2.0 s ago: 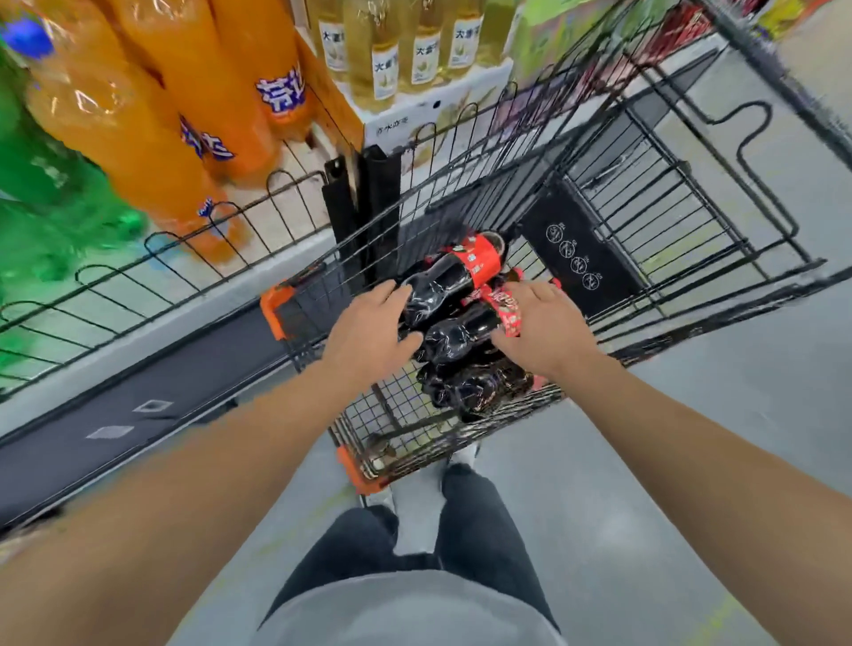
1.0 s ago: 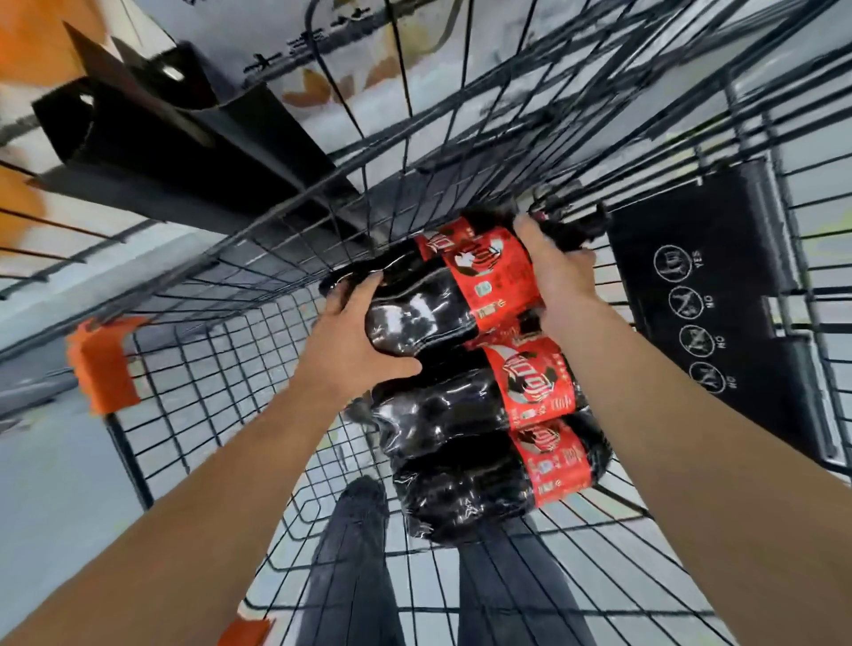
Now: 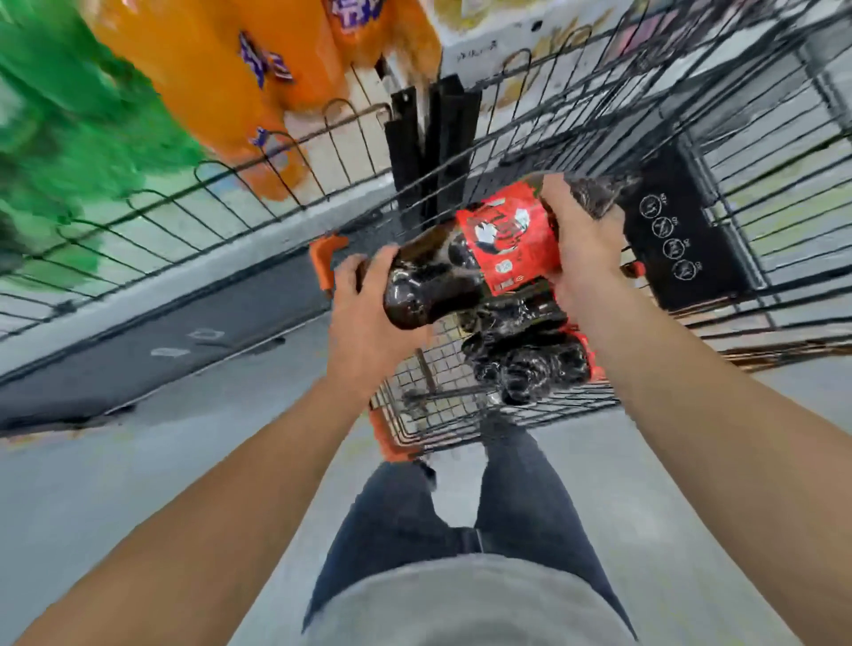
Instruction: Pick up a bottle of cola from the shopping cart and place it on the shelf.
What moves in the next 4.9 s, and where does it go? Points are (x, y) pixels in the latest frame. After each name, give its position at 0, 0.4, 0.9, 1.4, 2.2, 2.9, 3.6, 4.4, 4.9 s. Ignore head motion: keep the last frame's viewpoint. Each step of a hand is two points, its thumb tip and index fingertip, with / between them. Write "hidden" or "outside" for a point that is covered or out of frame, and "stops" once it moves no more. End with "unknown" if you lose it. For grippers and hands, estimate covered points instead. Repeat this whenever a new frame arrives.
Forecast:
cola bottle with black cap: (493, 249) (386, 314) (157, 522) outside outside outside outside outside outside
left hand: (435, 328)/(393, 252) (334, 415)/(256, 333) (160, 640)/outside outside outside outside outside outside outside
right hand: (540, 167)/(586, 192) (427, 242)/(524, 217) (89, 514)/(244, 375) outside outside outside outside outside outside

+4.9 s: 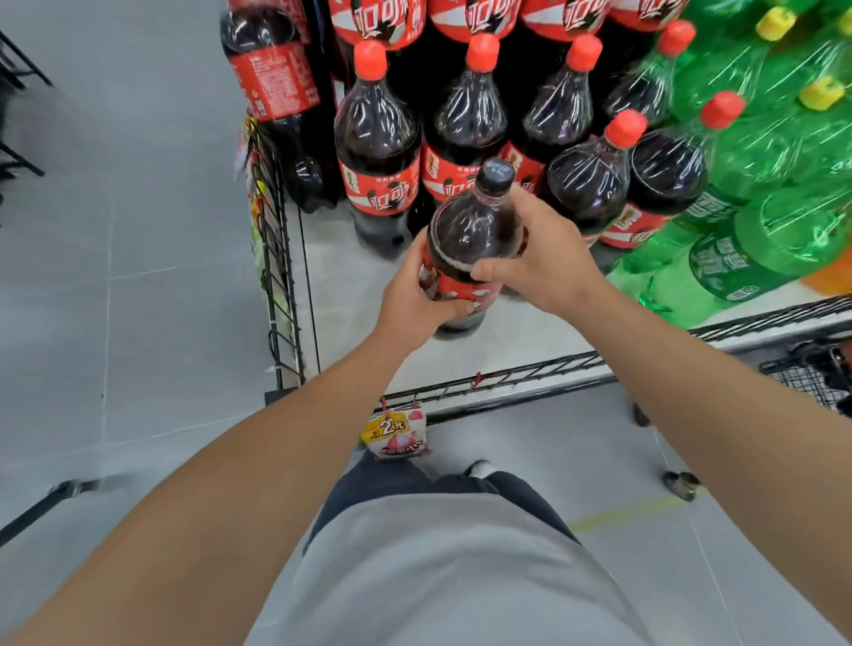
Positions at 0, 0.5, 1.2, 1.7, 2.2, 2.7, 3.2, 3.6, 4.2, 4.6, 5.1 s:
cola bottle with black cap: (469, 250) (479, 214) (480, 219) (481, 225) stops
left hand: (471, 308)/(438, 237) (495, 270)/(452, 202) (464, 276)/(428, 232) (520, 401)/(492, 329) (727, 597)/(719, 508) outside outside outside outside outside outside
right hand: (469, 275)/(479, 201) (492, 222)/(505, 154) (513, 246)/(523, 179) (593, 396)/(595, 307) (820, 605)/(836, 506) outside outside outside outside outside outside

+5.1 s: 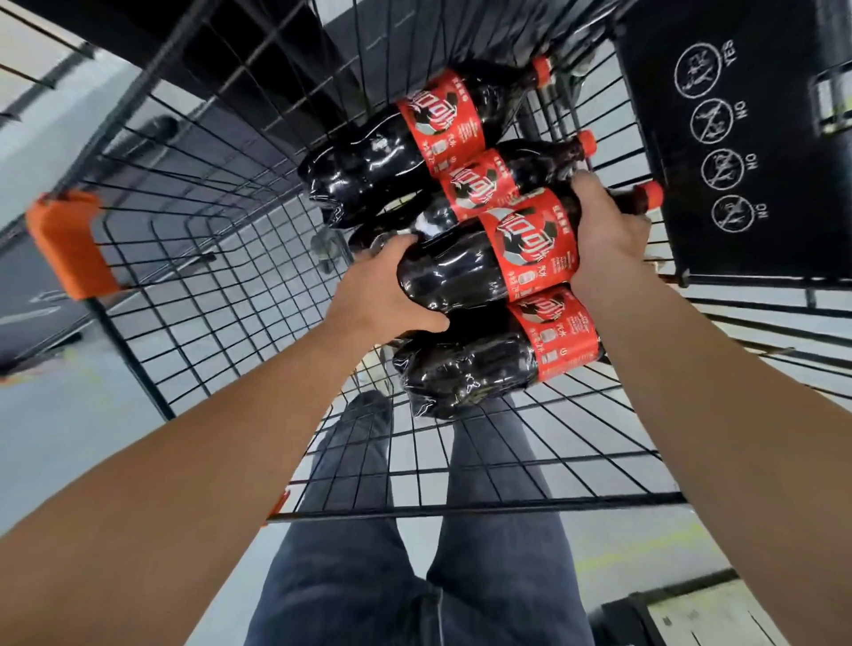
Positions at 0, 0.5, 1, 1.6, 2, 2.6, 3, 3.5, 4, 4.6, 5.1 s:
cola bottle with red cap: (513, 250) (480, 245) (6, 498) outside outside outside outside outside outside outside outside
left hand: (449, 327)/(415, 233) (404, 353)/(340, 249) (61, 574)/outside outside outside outside outside outside outside outside outside
right hand: (573, 166)/(601, 208) (535, 135)/(602, 145) unknown

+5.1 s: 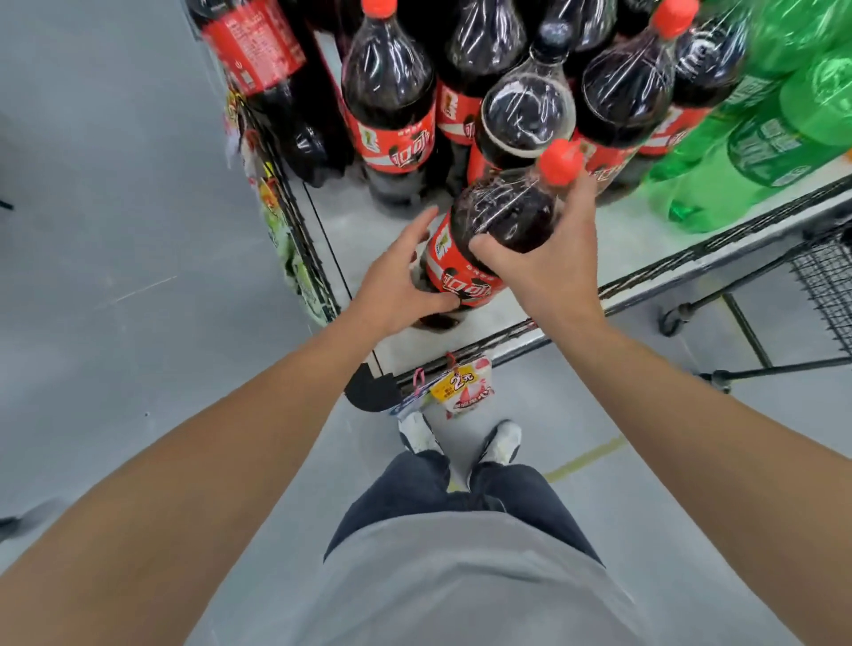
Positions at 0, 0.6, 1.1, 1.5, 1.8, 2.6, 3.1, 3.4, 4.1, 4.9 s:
cola bottle with red cap: (479, 246) (429, 268) (428, 215) (427, 178) (427, 178) (443, 203) (443, 203) (443, 203) hidden hidden
left hand: (457, 304)/(432, 215) (454, 316)/(390, 245) (462, 265)/(392, 206) (466, 224)/(395, 167) (465, 226)/(398, 169) (515, 350)/(465, 291) (720, 480)/(690, 403) outside outside outside
right hand: (473, 235)/(538, 174) (429, 289)/(436, 191) (441, 236)/(432, 139) (447, 189)/(434, 94) (447, 190)/(441, 95) (573, 341)/(555, 258) (789, 472)/(797, 375) outside outside outside

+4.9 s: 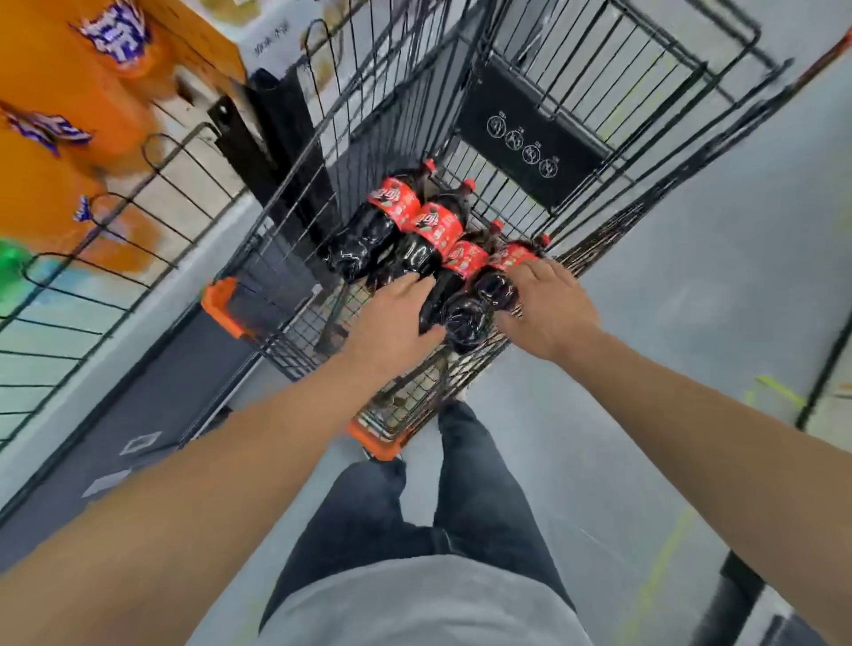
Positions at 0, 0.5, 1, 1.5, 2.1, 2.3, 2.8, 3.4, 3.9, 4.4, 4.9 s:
cola bottle with red cap: (490, 293) (499, 280) (500, 284) (486, 273) (466, 256) (462, 253) (451, 241) (393, 216) (304, 312) outside outside
left hand: (442, 323)/(425, 272) (485, 300)/(456, 265) (490, 323)/(459, 276) (465, 320)/(435, 277) (444, 298)/(414, 258) (441, 295)/(406, 252) (441, 299)/(398, 257) (363, 325)/(294, 257) (309, 464)/(182, 399) outside outside
right hand: (497, 310)/(514, 261) (504, 246)/(529, 230) (497, 248)/(528, 240) (485, 225)/(532, 250) (470, 206)/(506, 226) (465, 200)/(501, 220) (456, 188)/(479, 192) (395, 156)/(451, 136) (245, 283)/(364, 168) outside unknown

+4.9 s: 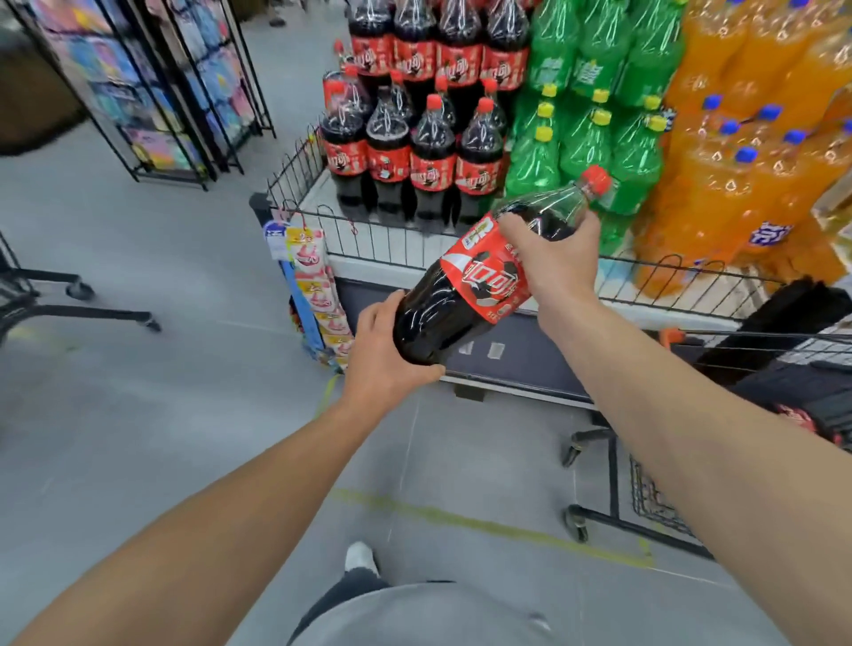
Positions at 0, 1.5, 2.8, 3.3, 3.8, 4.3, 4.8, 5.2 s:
cola bottle with red cap: (489, 270) (444, 129) (433, 176) (446, 175) (470, 178) stops
left hand: (442, 368)/(406, 296) (412, 191)/(402, 151) (415, 205)/(424, 175) (441, 205)/(440, 171) (466, 211)/(458, 179) (468, 209)/(457, 179) (468, 197)/(460, 177) (448, 197)/(448, 176)
right hand: (499, 209)/(558, 207) (445, 94)/(495, 91) (426, 177)/(449, 144) (442, 177)/(460, 149) (467, 181)/(482, 151) (465, 178)/(480, 151) (471, 175)/(495, 151) (472, 204)/(493, 183)

